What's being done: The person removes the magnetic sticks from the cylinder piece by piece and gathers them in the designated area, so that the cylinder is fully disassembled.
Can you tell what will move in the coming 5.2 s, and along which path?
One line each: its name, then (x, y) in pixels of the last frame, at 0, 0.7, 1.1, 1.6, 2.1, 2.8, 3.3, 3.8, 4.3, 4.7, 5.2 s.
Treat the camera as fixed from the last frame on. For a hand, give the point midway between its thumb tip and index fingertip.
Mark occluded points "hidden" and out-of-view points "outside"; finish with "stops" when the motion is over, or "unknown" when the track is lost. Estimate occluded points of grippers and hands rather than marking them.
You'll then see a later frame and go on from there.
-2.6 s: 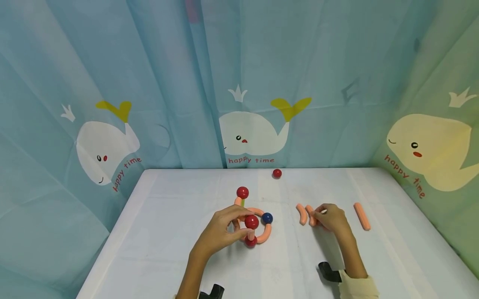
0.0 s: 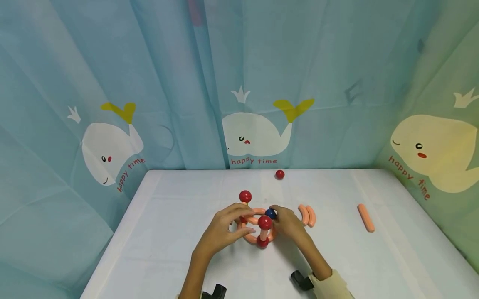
left hand: (265, 223) (267, 223) (268, 222) (268, 222) (268, 223) (263, 228) (258, 223) (255, 209) stops
right hand: (280, 215) (281, 203) (274, 222) (273, 224) (273, 223) (271, 224) (279, 213) (269, 195) (255, 198) stops

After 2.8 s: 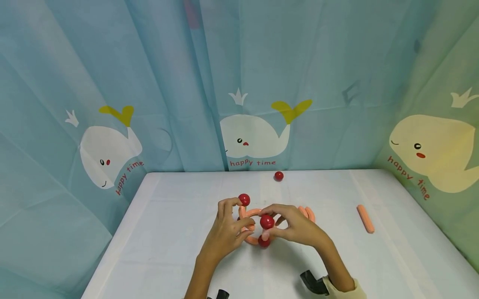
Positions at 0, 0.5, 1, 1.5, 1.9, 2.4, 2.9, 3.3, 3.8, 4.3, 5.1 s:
curved peach magnetic stick: (243, 216) (244, 215) (244, 213) (243, 213) (241, 213) (240, 213) (225, 215) (211, 221) (210, 221) (209, 221) hidden
left hand: (262, 230) (257, 225) (253, 211) (255, 214) (253, 212) (253, 213) (238, 208) (222, 214) (222, 214) (221, 215) (246, 211)
right hand: (270, 226) (278, 214) (268, 197) (254, 200) (254, 201) (254, 199) (253, 198) stops

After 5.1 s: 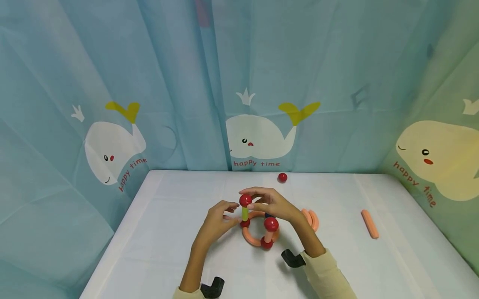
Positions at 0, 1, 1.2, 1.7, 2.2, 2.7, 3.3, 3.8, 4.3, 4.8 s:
red magnetic ball: (245, 200) (246, 202) (247, 201) (251, 195) (281, 174) (296, 176) (292, 177) stops
left hand: (249, 212) (258, 213) (258, 213) (259, 211) (258, 211) (259, 210) (258, 209) (256, 209) (257, 215) (273, 230)
right hand: (255, 201) (255, 202) (256, 202) (260, 195) (289, 173) (305, 176) (302, 176) (302, 177) (311, 167) (294, 194)

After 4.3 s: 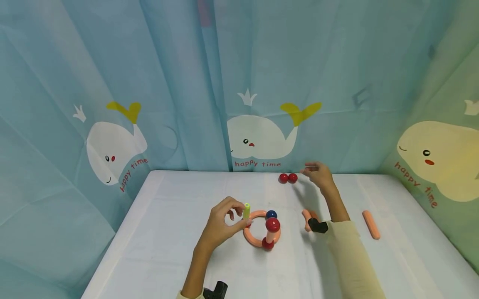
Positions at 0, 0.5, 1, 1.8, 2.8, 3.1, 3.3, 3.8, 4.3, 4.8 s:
red magnetic ball: (272, 224) (272, 224) (272, 224) (272, 223) (274, 223) (277, 215) (285, 205) (301, 189) (309, 179) (303, 177)
left hand: (258, 216) (275, 230) (283, 233) (283, 236) stops
right hand: (313, 167) (295, 194) (279, 227) (279, 225) (280, 228) (284, 219) (292, 208) (307, 190) (317, 181) (312, 178)

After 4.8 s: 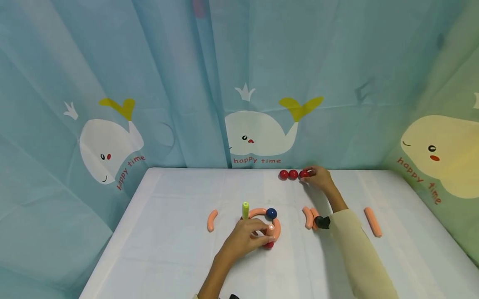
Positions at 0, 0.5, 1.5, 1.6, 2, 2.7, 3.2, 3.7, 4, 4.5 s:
straight peach magnetic stick: (270, 232) (270, 232) (270, 233) (270, 233) (270, 233) (281, 231) stops
right hand: (313, 175) (312, 174) (317, 172) (313, 176) (284, 226) (283, 237) stops

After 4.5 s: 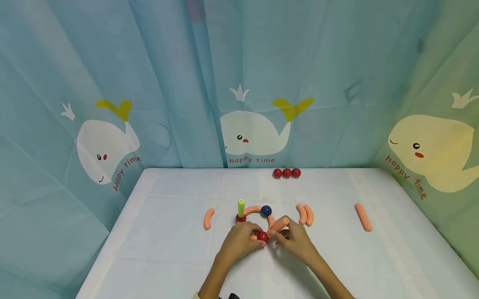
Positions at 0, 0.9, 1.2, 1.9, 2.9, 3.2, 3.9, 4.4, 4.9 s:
straight peach magnetic stick: (278, 227) (296, 218) (322, 211) hidden (370, 216) stops
left hand: (274, 239) (274, 239) (274, 239) (274, 239) (274, 240) (274, 240) (261, 236) (249, 218) (251, 220)
right hand: (280, 232) (304, 220) (331, 212) unknown

